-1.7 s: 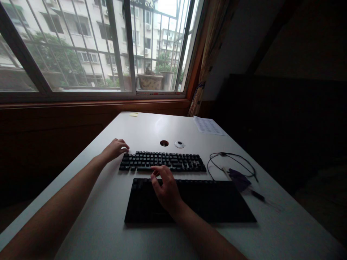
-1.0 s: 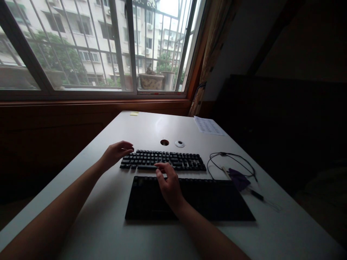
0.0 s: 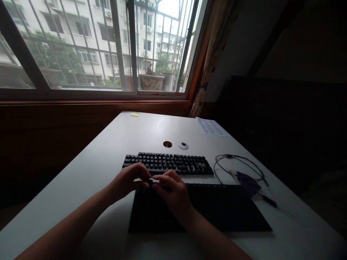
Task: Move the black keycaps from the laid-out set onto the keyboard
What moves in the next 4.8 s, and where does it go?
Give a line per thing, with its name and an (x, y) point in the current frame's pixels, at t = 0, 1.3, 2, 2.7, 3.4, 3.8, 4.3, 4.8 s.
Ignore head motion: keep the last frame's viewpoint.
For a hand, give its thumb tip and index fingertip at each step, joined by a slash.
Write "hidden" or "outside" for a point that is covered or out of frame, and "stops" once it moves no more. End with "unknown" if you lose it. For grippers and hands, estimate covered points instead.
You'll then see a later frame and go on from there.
black keycap: (150, 182) (152, 182) (151, 182) (146, 188) stops
left hand: (148, 187)/(146, 178) (149, 183)/(151, 182) (149, 184)/(149, 185) (140, 188)/(141, 188) (140, 193)/(142, 191) stops
right hand: (155, 186)/(154, 179) (155, 185)/(153, 179) (154, 186)/(153, 180) (151, 194)/(151, 191) (151, 195)/(151, 191) (154, 187)/(154, 181) (152, 189)/(153, 184) (152, 189)/(153, 184)

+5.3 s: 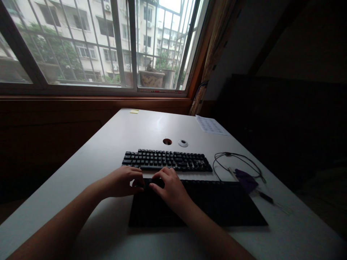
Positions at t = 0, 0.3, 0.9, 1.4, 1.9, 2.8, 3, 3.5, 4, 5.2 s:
left hand: (140, 188)/(141, 187) (140, 188)/(142, 187) (140, 189)/(141, 187) (140, 189)/(141, 187) (140, 189)/(141, 187) (140, 188)/(142, 187) (140, 189)/(142, 187) (141, 188)/(142, 186) (138, 164)/(137, 167) (136, 150)/(140, 149)

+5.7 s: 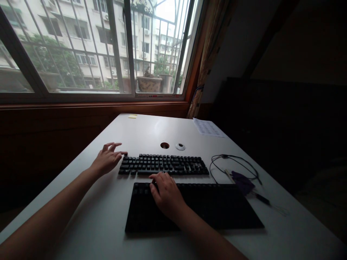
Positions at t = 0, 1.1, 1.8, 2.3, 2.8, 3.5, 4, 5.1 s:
black keycap: (125, 154) (123, 193) (123, 194) (143, 170) (146, 175) (148, 182) stops
left hand: (122, 154)/(125, 153) (118, 197)/(127, 191) (119, 197)/(123, 189) (141, 173)/(143, 165) (142, 180)/(145, 172) (145, 187)/(146, 173) (145, 188)/(146, 175) (141, 181)/(139, 185)
right hand: (153, 185)/(150, 180) (152, 185)/(149, 179) (152, 185)/(149, 180) (163, 175)/(157, 171) (162, 174)/(159, 172) (152, 185)/(151, 179) (151, 186)/(149, 180) (154, 183)/(152, 179)

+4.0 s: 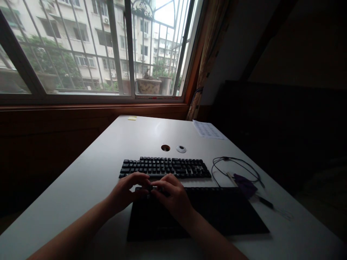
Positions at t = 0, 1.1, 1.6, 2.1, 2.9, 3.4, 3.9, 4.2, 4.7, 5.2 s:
black keycap: (150, 188) (152, 186) (153, 187) (159, 191) (155, 196) (154, 193) (154, 192) (154, 191) hidden hidden
left hand: (147, 193)/(148, 180) (143, 186)/(141, 190) (143, 188)/(137, 196) (142, 188)/(139, 196) (142, 193)/(144, 197) (143, 195)/(144, 200) stops
right hand: (154, 191)/(152, 185) (157, 188)/(155, 184) (157, 188)/(155, 185) (161, 196)/(158, 192) (158, 201)/(156, 196) (156, 195)/(156, 188) (156, 196)/(156, 190) (156, 197)/(155, 188) (161, 195)/(154, 184) (158, 198)/(154, 183)

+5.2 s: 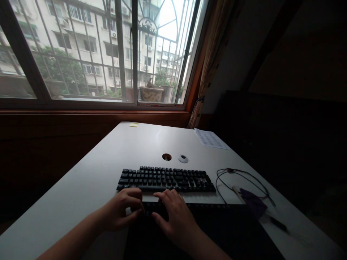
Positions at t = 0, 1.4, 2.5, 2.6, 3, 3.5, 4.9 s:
left hand: (142, 211)/(141, 217) (143, 212)/(140, 218) (142, 208)/(140, 215) (140, 202)/(141, 209) (135, 173)/(139, 172) (136, 171)/(141, 167) (140, 165)/(139, 164)
right hand: (157, 215)/(154, 197) (162, 210)/(154, 197) (158, 214)/(153, 198) (161, 210)/(153, 198) stops

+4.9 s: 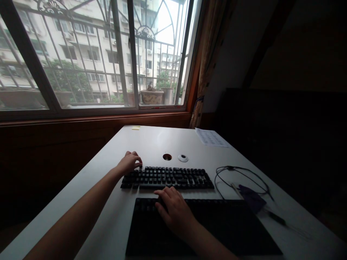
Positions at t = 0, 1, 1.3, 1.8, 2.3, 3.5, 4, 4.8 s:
black keycap: (141, 165) (143, 164) (152, 188) (159, 204) (160, 206) (161, 206) (159, 205) (156, 205)
left hand: (142, 165)/(141, 165) (143, 165)/(144, 163) (150, 189)/(150, 185) (157, 212)/(159, 208) (157, 209)/(158, 206) (158, 211)/(159, 206) (152, 214)/(155, 201) (150, 212)/(154, 200)
right hand: (158, 205)/(154, 195) (165, 196)/(159, 192) (173, 188)/(168, 187) (175, 186)/(170, 186) (174, 187)/(169, 186) (166, 195)/(164, 196) (160, 206)/(163, 201) (161, 208)/(160, 199)

